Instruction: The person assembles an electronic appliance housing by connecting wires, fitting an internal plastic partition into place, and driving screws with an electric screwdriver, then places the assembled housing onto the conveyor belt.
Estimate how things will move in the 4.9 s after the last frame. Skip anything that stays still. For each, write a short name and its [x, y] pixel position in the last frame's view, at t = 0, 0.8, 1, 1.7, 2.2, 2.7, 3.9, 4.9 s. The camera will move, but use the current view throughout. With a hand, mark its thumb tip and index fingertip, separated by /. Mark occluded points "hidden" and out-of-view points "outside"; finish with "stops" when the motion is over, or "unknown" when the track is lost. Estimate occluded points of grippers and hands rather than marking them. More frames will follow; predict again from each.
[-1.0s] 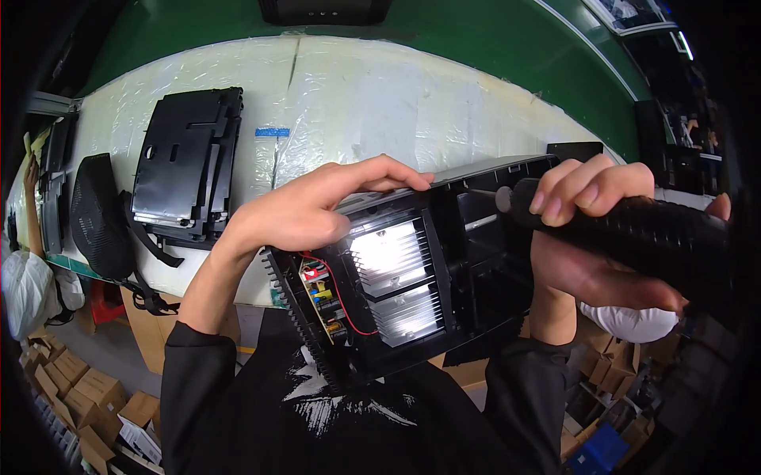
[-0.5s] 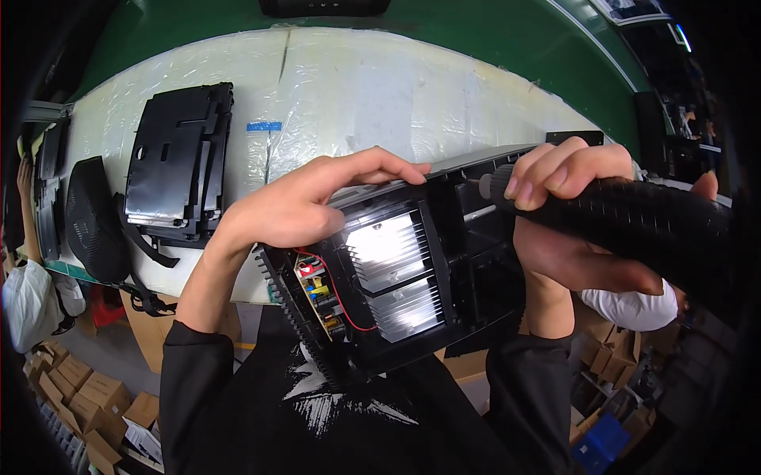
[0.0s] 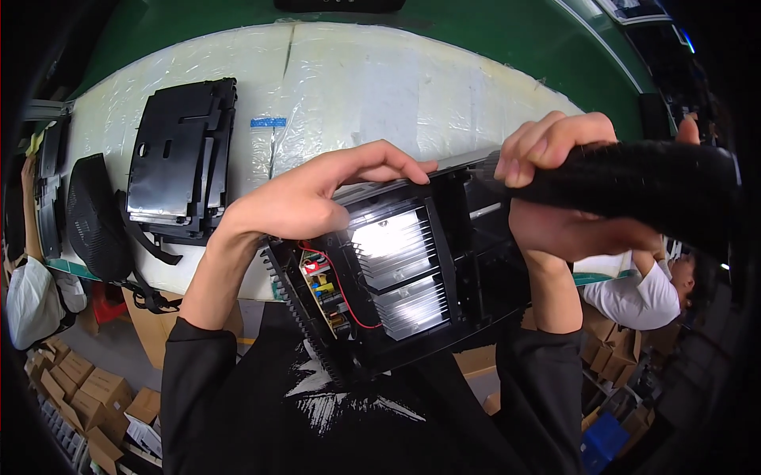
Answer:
black appliance housing: [421, 259] [449, 243] [452, 205] [466, 205] [470, 187] [458, 194] [452, 184] [445, 183]
black electric screwdriver: [606, 178] [672, 342] [664, 343] [665, 289] [678, 229] [664, 305] hidden [605, 372]
left hand: [343, 222]/[421, 180] [353, 155]/[447, 140] [420, 84]/[490, 114] [494, 91]/[516, 121] [518, 341]/[549, 294] [447, 342]/[494, 318] [422, 321]/[436, 306] [424, 323]/[436, 308]
right hand: [662, 286]/[550, 151] [668, 413]/[690, 345] [657, 389]/[673, 326] [677, 320]/[670, 268] [701, 235]/[707, 223] [673, 333]/[672, 280] unknown

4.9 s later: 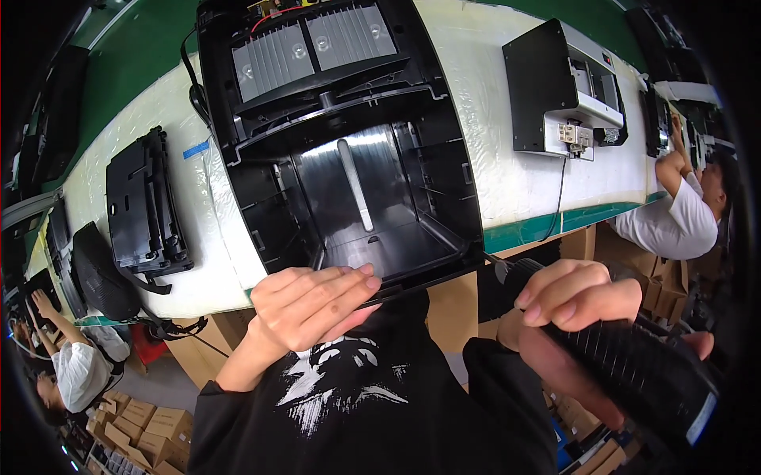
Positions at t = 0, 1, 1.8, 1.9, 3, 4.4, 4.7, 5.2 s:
black appliance housing: [341, 137] [338, 135] [339, 130] [340, 131] [364, 123] [365, 123] [359, 117] [365, 112]
black electric screwdriver: [606, 350] [625, 337] [692, 248] [691, 249] [664, 427] [448, 460] [440, 428] [464, 441]
left hand: [368, 297]/[368, 278] [372, 293]/[370, 277] [372, 300]/[370, 281] [373, 301]/[371, 282] [383, 284]/[375, 264] [381, 305]/[380, 264] [386, 306]/[385, 268] [395, 282]/[383, 267]
right hand: [607, 416]/[605, 321] [620, 425]/[608, 302] [702, 298]/[691, 218] [702, 297]/[690, 217] unknown

